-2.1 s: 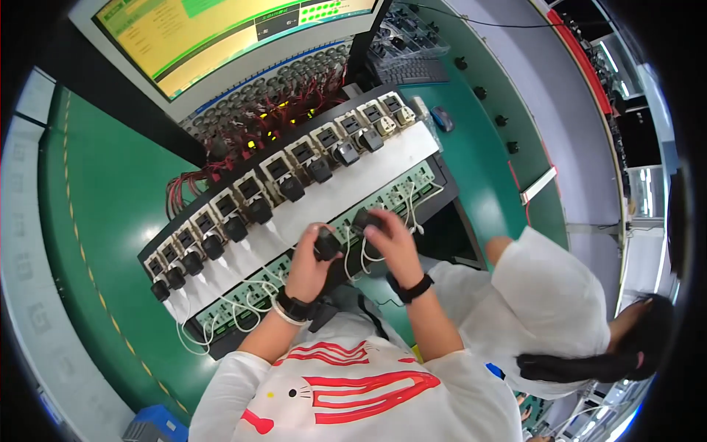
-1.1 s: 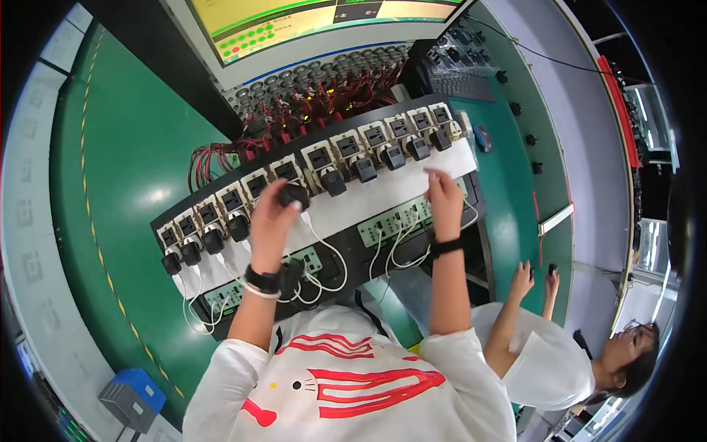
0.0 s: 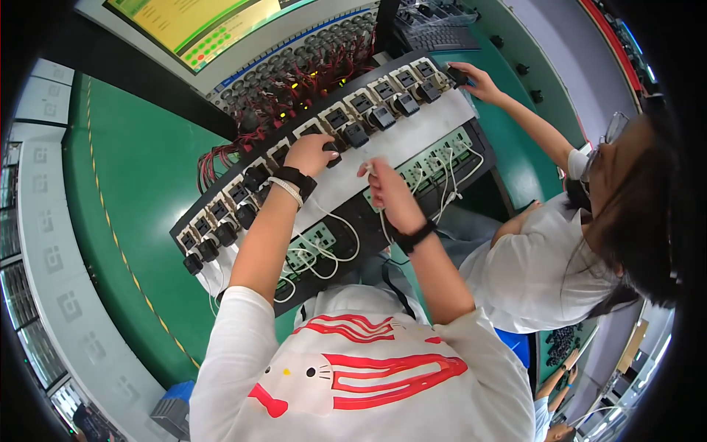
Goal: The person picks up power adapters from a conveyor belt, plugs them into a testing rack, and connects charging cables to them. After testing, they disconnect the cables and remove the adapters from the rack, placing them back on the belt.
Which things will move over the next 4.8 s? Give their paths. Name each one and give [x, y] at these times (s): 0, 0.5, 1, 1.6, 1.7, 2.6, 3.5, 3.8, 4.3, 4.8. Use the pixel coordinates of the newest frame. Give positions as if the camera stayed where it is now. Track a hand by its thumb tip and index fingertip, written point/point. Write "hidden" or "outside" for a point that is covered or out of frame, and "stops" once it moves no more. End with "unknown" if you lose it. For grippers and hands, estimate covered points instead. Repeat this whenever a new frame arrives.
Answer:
white charging cable: [382, 215] [359, 212] [353, 228] stops
white charging cable: [402, 218] [402, 218] [402, 218] [392, 215] [400, 217] [383, 194] [384, 191] [384, 190] [378, 189] [374, 207]
left hand: [335, 156]/[331, 141] [332, 157]/[329, 142] [329, 156]/[325, 142] [324, 152]/[323, 135] [328, 149]/[323, 132] [352, 136]/[349, 123] [352, 139]/[348, 127] [353, 139]/[349, 128] [352, 139]/[349, 129] [345, 135]/[344, 124]
right hand: [373, 168]/[366, 176] [341, 170]/[340, 178] [355, 179]/[359, 175] [419, 221]/[412, 219] [431, 225]/[425, 225] [361, 156]/[355, 165] [360, 162]/[363, 160] [360, 161]/[361, 160] [358, 158]/[359, 158] [400, 215]/[394, 215]

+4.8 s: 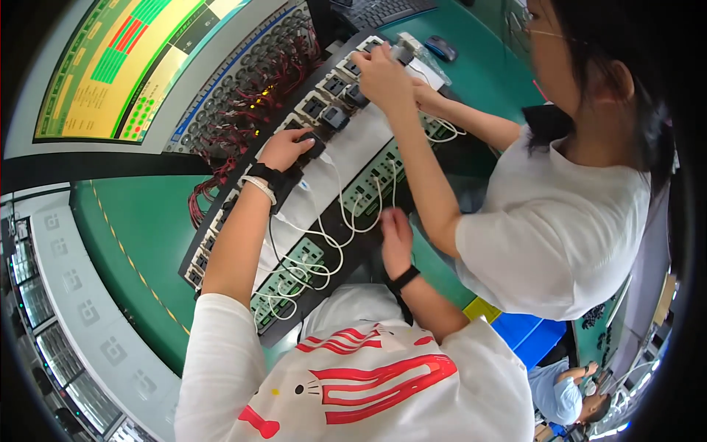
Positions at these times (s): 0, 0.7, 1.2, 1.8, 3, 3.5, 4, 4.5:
black power adapter: hidden hidden hidden hidden hidden [257, 206] [267, 273] [273, 296]
white charging cable: hidden hidden [370, 170] [372, 173] [365, 163] [360, 191] stops
white charging cable: [335, 250] [335, 250] [335, 250] [335, 250] [335, 250] [335, 250] [317, 280] [307, 292]
left hand: [309, 143]/[309, 131] [313, 140]/[311, 128] [339, 114]/[335, 107] [338, 118]/[334, 108] [346, 116]/[345, 106] [231, 204]/[230, 190] [275, 283]/[260, 253] [274, 302]/[263, 292]
right hand: [386, 212]/[380, 213] [421, 202]/[418, 202] [356, 138]/[354, 140] [353, 136]/[349, 141] [354, 135]/[358, 123] [301, 206]/[304, 185] [273, 277]/[269, 256] [277, 298]/[279, 295]

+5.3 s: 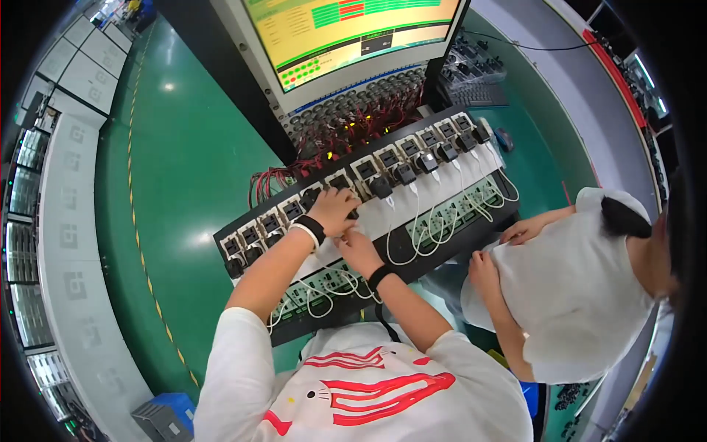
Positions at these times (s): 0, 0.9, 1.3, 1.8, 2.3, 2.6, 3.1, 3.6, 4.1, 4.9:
black power adapter: [351, 212] [337, 217] [337, 217] hidden hidden hidden hidden hidden hidden hidden
black power adapter: hidden [311, 276] [318, 294] [339, 222] [369, 226] [389, 229] [389, 229] hidden hidden hidden
black power adapter: [300, 229] [300, 229] [300, 229] [305, 233] [310, 236] [313, 275] [315, 313] [325, 230] [329, 244] [329, 244]
black power adapter: [274, 241] [274, 241] [274, 241] [274, 241] [274, 241] [274, 241] [274, 241] [274, 241] [277, 245] [308, 286]
white charging cable: hidden [317, 306] [334, 280] [356, 292] hidden hidden hidden hidden hidden hidden
white charging cable: hidden [318, 290] [318, 290] [318, 290] [333, 282] [328, 301] [345, 302] [337, 302] [339, 302] hidden
white charging cable: hidden hidden hidden hidden hidden hidden [314, 288] [314, 288] [314, 288] [317, 311]
left hand: [351, 222]/[354, 201] [308, 281]/[313, 271] [295, 289]/[300, 279] [335, 226]/[335, 209] [307, 248]/[314, 236] [304, 278]/[307, 266] [294, 306]/[297, 291] [323, 243]/[329, 230] [268, 243]/[287, 239] [301, 293]/[303, 280]
right hand: [336, 240]/[341, 235] [316, 283]/[319, 280] [342, 298]/[345, 298] [371, 271]/[370, 263] [324, 253]/[325, 246] [312, 275]/[312, 272] [331, 305]/[330, 304] [344, 288]/[341, 285] [346, 284]/[352, 256] [311, 285]/[316, 286]

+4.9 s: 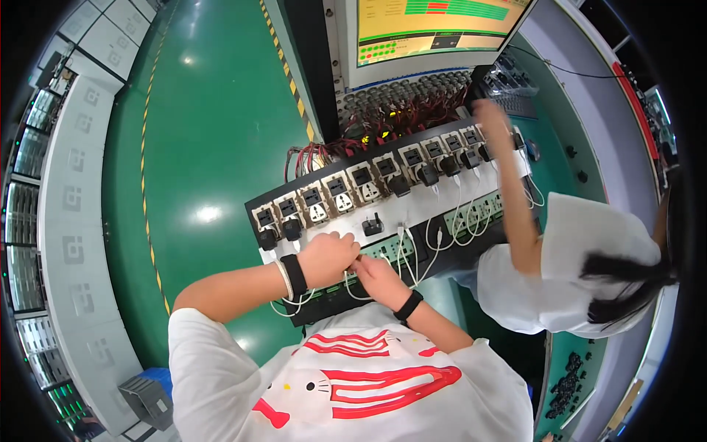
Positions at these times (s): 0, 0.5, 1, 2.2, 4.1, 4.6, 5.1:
black power adapter: [353, 263] [341, 279] [338, 225] [331, 228] hidden hidden hidden
black power adapter: [292, 229] [292, 229] [292, 229] [292, 229] [296, 225] [290, 242] [281, 324]
black power adapter: [267, 239] [267, 239] [267, 239] [314, 305] [311, 240] stops
white charging cable: [353, 292] [362, 291] [371, 280] [374, 287] hidden hidden hidden
white charging cable: [278, 309] [278, 309] [278, 309] [315, 317] [292, 304] stops
white charging cable: hidden hidden [298, 294] [298, 294] [314, 289] [324, 298] [318, 298]
left hand: [341, 271]/[346, 257] [329, 285]/[330, 273] [337, 233]/[340, 216] [310, 303]/[311, 289] [304, 228]/[299, 219] [287, 247]/[297, 221] [284, 335]/[280, 317]
right hand: [353, 263]/[355, 265] [348, 288]/[351, 292] [378, 268]/[372, 260] [319, 299]/[320, 301] [304, 257]/[309, 242] [307, 249]/[304, 249] [288, 327]/[300, 328]

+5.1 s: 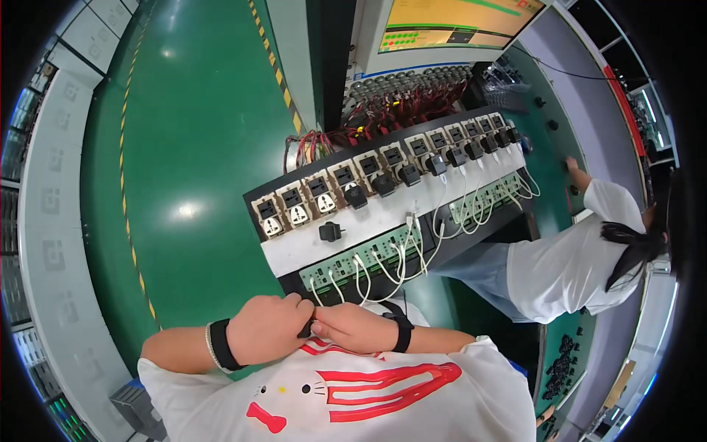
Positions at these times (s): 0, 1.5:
black power adapter: [307, 325] [270, 235]
left hand: [309, 337]/[303, 317] [276, 246]/[266, 223]
right hand: [313, 328]/[323, 327] [348, 243]/[346, 221]

